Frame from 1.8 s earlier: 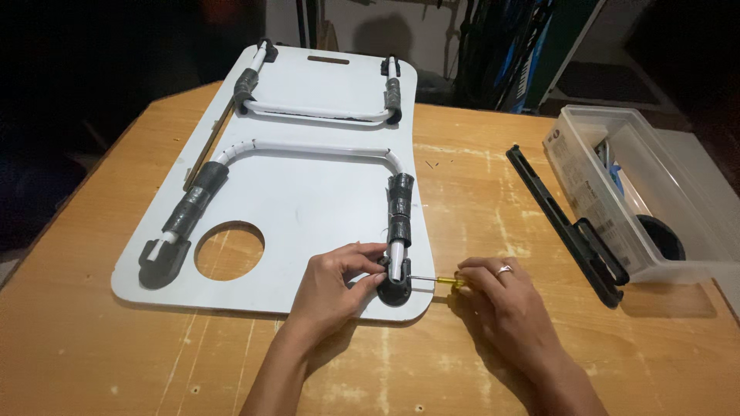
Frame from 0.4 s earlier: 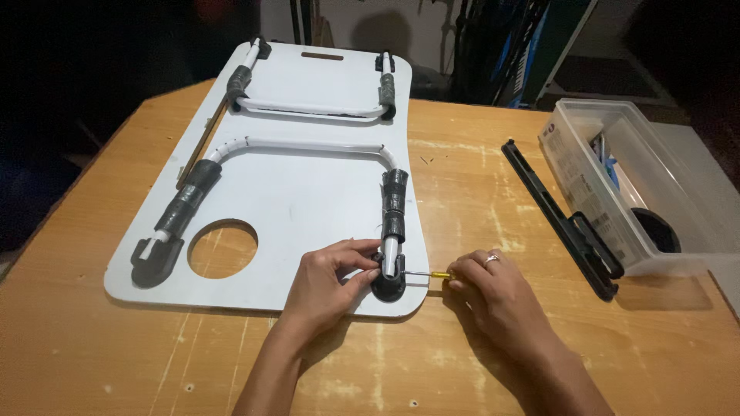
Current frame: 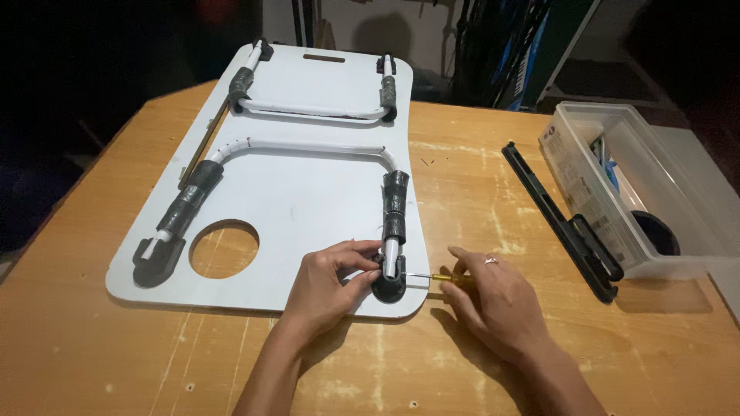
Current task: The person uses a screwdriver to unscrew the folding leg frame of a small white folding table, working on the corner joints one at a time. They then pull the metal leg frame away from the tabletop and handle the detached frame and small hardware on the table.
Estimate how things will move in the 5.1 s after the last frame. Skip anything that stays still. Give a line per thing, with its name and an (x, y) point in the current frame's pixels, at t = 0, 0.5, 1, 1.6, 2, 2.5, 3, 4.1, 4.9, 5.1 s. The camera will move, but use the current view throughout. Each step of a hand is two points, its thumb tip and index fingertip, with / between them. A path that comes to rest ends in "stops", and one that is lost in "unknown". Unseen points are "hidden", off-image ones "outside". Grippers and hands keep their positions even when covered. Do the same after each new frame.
yellow-handled screwdriver: (449, 277) (439, 284) (449, 274) (447, 275) (449, 278) (448, 276) (448, 278) (490, 266) (521, 271) (521, 271)
right hand: (452, 287)/(452, 257) (450, 284)/(451, 278) (458, 285)/(457, 267) (457, 282)/(454, 264) (452, 287)/(454, 266) (454, 286)/(454, 270) (449, 286)/(456, 264) (484, 272)/(497, 254) (437, 268)/(425, 276) (414, 272)/(415, 278)

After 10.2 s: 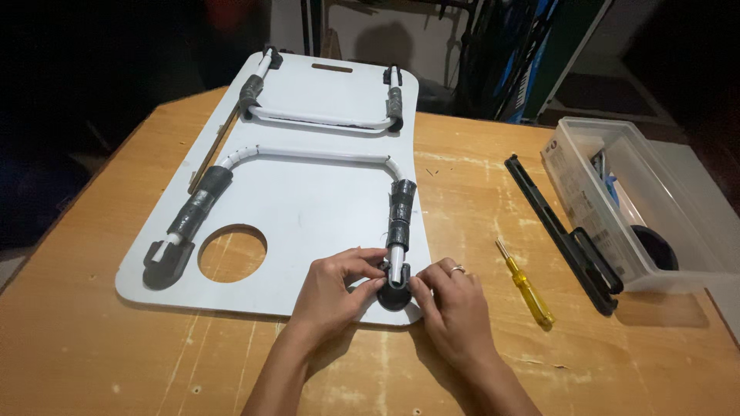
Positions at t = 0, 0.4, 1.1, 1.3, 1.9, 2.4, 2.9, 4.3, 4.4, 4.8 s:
right hand: (416, 284)/(421, 285) (416, 285)/(426, 277) (413, 279)/(418, 276) (417, 284)/(422, 280) (416, 286)/(421, 276) (414, 286)/(417, 283) (416, 291)/(423, 274) (423, 290)/(427, 276) (424, 295)/(428, 269) (418, 290)/(420, 286)

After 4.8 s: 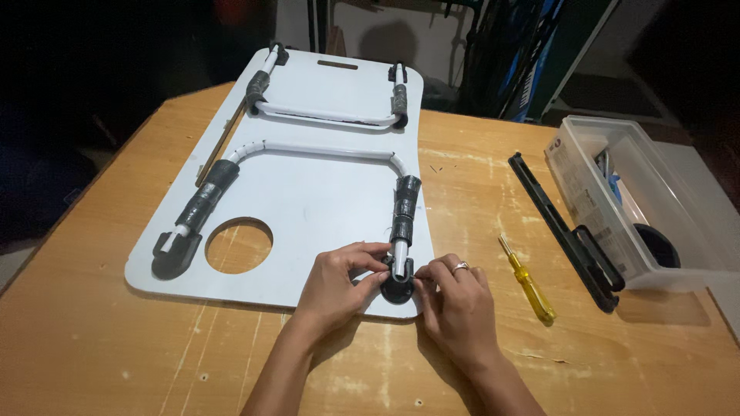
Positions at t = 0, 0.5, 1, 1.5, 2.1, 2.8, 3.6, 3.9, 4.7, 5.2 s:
white U-shaped metal leg frame with black grips: (324, 149) (324, 149) (324, 151) (325, 150) (323, 151) (318, 152) (320, 151) (321, 146) (324, 127) (330, 126)
small metal bolt: (415, 277) hidden hidden hidden (442, 264) (558, 268) (567, 269) stops
left hand: (384, 275)/(392, 269) (384, 260)/(388, 252) (414, 232)/(391, 239) (412, 237)/(390, 242) (411, 236)/(391, 243) (405, 232)/(382, 241) (404, 230)/(382, 242) (406, 226)/(386, 238) (398, 218)/(398, 221) (368, 212)/(365, 197)
right hand: (420, 286)/(423, 281) (419, 284)/(421, 281) (421, 284)/(423, 277) (419, 286)/(420, 278) (445, 276)/(451, 273) (563, 274)/(575, 276) (528, 276)/(546, 270) (471, 256)/(473, 252) (400, 231)/(410, 217) (405, 226)/(412, 214)

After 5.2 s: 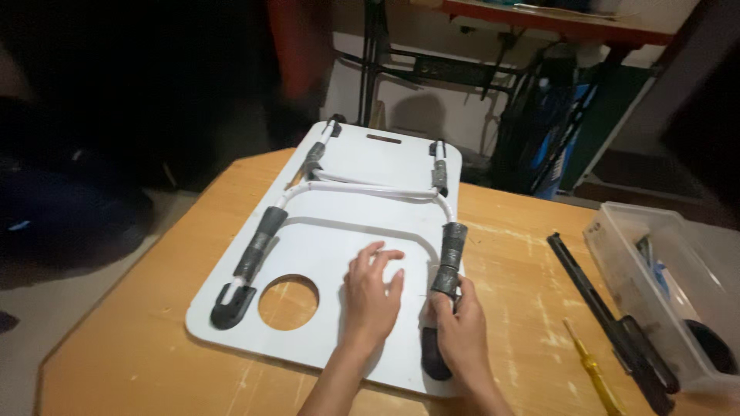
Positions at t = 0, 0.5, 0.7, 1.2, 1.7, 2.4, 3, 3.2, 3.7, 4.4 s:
white U-shaped metal leg frame with black grips: (372, 191) (373, 199) (374, 201) (378, 191) (379, 189) (382, 195) (384, 194) (392, 199) (393, 199) (407, 209)
left hand: (401, 275)/(399, 259) (300, 258)/(283, 224) (281, 265)/(277, 217) (280, 250)/(274, 215) (287, 243)/(284, 250) (292, 247)/(276, 262) (296, 246)/(283, 263) (310, 255)/(296, 273) (318, 255)/(304, 277) (317, 225)/(312, 236)
right hand: (436, 292)/(444, 279) (447, 290)/(457, 274) (450, 289)/(464, 270) (451, 286)/(466, 261) (450, 284)/(455, 266) (457, 282)/(461, 270) (466, 280)/(476, 262) (480, 281)/(487, 262) (385, 275)/(384, 264) (312, 281)/(325, 265)

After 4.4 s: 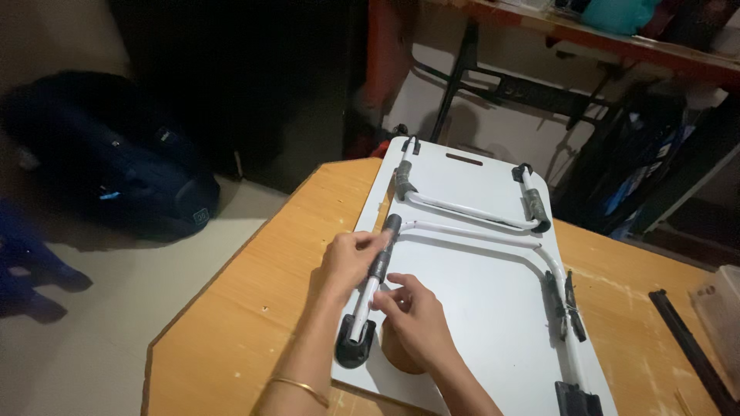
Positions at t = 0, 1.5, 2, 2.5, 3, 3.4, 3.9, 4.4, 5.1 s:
white U-shaped metal leg frame with black grips: (482, 236) (492, 231) (489, 226) (488, 232) (491, 220) (496, 218) (518, 198) (511, 192) (521, 193)
left hand: (387, 239)/(377, 247) (373, 281)/(364, 298) (369, 280)/(368, 289) (376, 281)/(375, 290) (380, 288)/(374, 297) (389, 279)/(385, 293) (413, 289)/(392, 295) (394, 266)/(392, 289) (389, 268)/(387, 288)
right hand: (378, 295)/(388, 280) (373, 263)/(381, 285) (383, 269)/(389, 267) (378, 260)/(389, 275) (385, 246)/(380, 257) (412, 257)/(410, 263) (410, 259)/(403, 277) (408, 262)/(393, 265) (401, 270)/(394, 282)

